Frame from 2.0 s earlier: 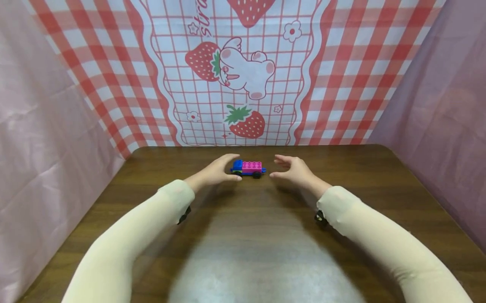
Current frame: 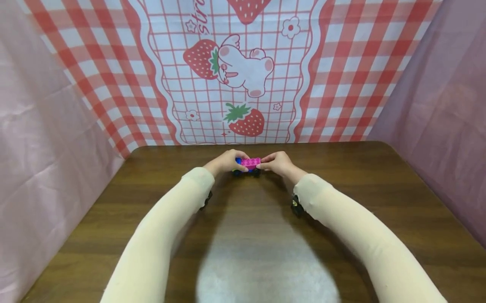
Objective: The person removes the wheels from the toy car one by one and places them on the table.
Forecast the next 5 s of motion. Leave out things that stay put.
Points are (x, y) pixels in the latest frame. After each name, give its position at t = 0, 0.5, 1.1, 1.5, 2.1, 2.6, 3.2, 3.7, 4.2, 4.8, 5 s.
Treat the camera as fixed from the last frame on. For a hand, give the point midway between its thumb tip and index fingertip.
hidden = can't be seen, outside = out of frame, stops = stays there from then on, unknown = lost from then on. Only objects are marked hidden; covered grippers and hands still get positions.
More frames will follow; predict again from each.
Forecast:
pink and blue toy car: (248, 166) (248, 162) (246, 164) (242, 165) (238, 164) (239, 161) (238, 163) stops
black toy wheel: (256, 173) (259, 166) (257, 166) (254, 165) (251, 162) stops
right hand: (264, 164) (265, 159) (262, 156) (258, 155) (256, 150) (254, 161) (252, 164) stops

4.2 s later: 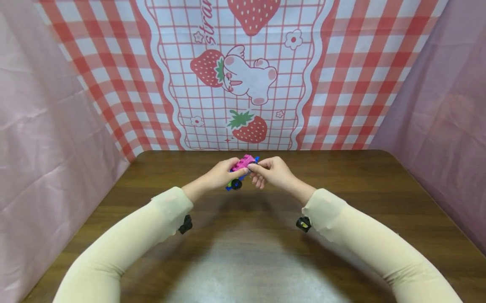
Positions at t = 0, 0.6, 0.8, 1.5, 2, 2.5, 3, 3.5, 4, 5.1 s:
black toy wheel: (252, 167) (254, 166) (254, 166) (254, 169) (252, 168) (255, 165) (262, 163) (271, 161) (273, 162) (279, 169)
black toy wheel: (236, 184) (239, 184) (238, 184) (237, 185) (233, 186) (227, 186) (227, 188) stops
left hand: (250, 170) (250, 170) (250, 171) (249, 171) (245, 172) (240, 172) (240, 174) (242, 176) stops
right hand: (254, 171) (256, 172) (256, 171) (258, 168) (258, 165) (262, 162) (271, 160) (279, 159) (280, 160) (287, 166)

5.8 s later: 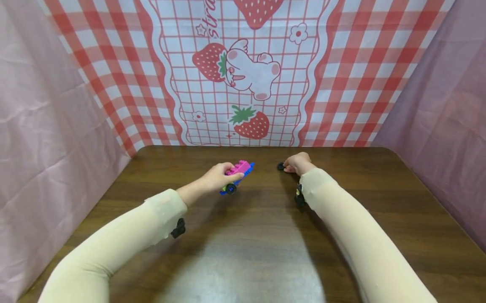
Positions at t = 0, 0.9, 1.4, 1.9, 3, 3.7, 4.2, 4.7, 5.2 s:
pink and blue toy car: (238, 175) (237, 175) (242, 170) (246, 167) (245, 163) stops
black toy wheel: (231, 189) (234, 189) (241, 183) (243, 180) stops
left hand: (245, 175) (243, 175) (247, 169) (250, 167) (249, 162) (250, 160) (252, 165) stops
right hand: (292, 163) (293, 162) (295, 160) (295, 156) (271, 165) (252, 175) (249, 179) stops

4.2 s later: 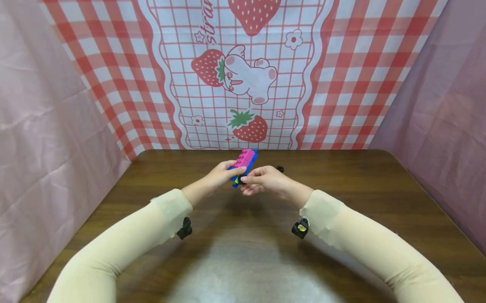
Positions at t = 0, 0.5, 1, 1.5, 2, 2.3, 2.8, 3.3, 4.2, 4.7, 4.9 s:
black toy wheel: (242, 179) (242, 180) (242, 180) (242, 179) (243, 178) (244, 177) (242, 178) (251, 168) (266, 159) (272, 158) (274, 159)
right hand: (247, 181) (247, 180) (246, 183) (246, 184) (248, 185) (249, 183) (246, 184) (255, 168) (270, 159) (279, 156) (282, 156)

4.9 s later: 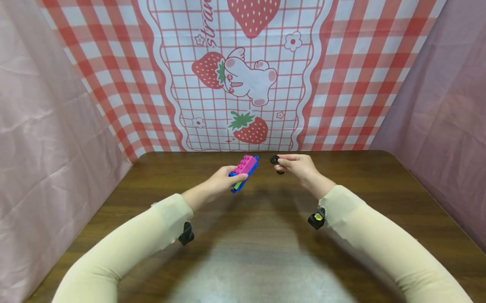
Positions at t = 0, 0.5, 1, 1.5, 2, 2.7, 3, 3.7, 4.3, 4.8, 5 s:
pink and blue toy car: (244, 172) (243, 173) (243, 173) (245, 173) (244, 173) (245, 174) (247, 173) (250, 172) (252, 169) (252, 166) (249, 165)
black toy wheel: (275, 160) (283, 160) (288, 164) (291, 169) stops
left hand: (251, 174) (249, 175) (249, 175) (252, 175) (249, 174) (252, 175) (253, 175) (256, 173) (256, 166) (255, 164) (253, 163)
right hand: (282, 158) (290, 161) (296, 164) (298, 168) (299, 168) (302, 167) (306, 166) (303, 163) (288, 163) (270, 166) (265, 168)

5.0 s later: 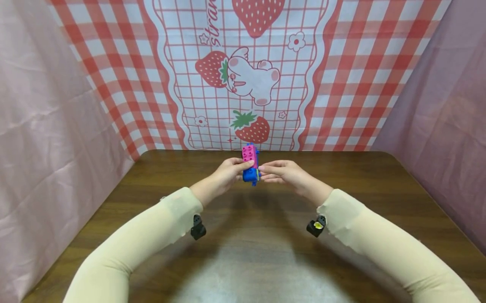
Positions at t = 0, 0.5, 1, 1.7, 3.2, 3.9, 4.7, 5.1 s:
pink and blue toy car: (251, 164) (249, 167) (250, 172) (255, 180) (249, 180) stops
left hand: (255, 162) (251, 163) (249, 160) (263, 173) (259, 174) stops
right hand: (267, 167) (259, 170) (262, 168) (266, 165) (263, 177) (262, 181) stops

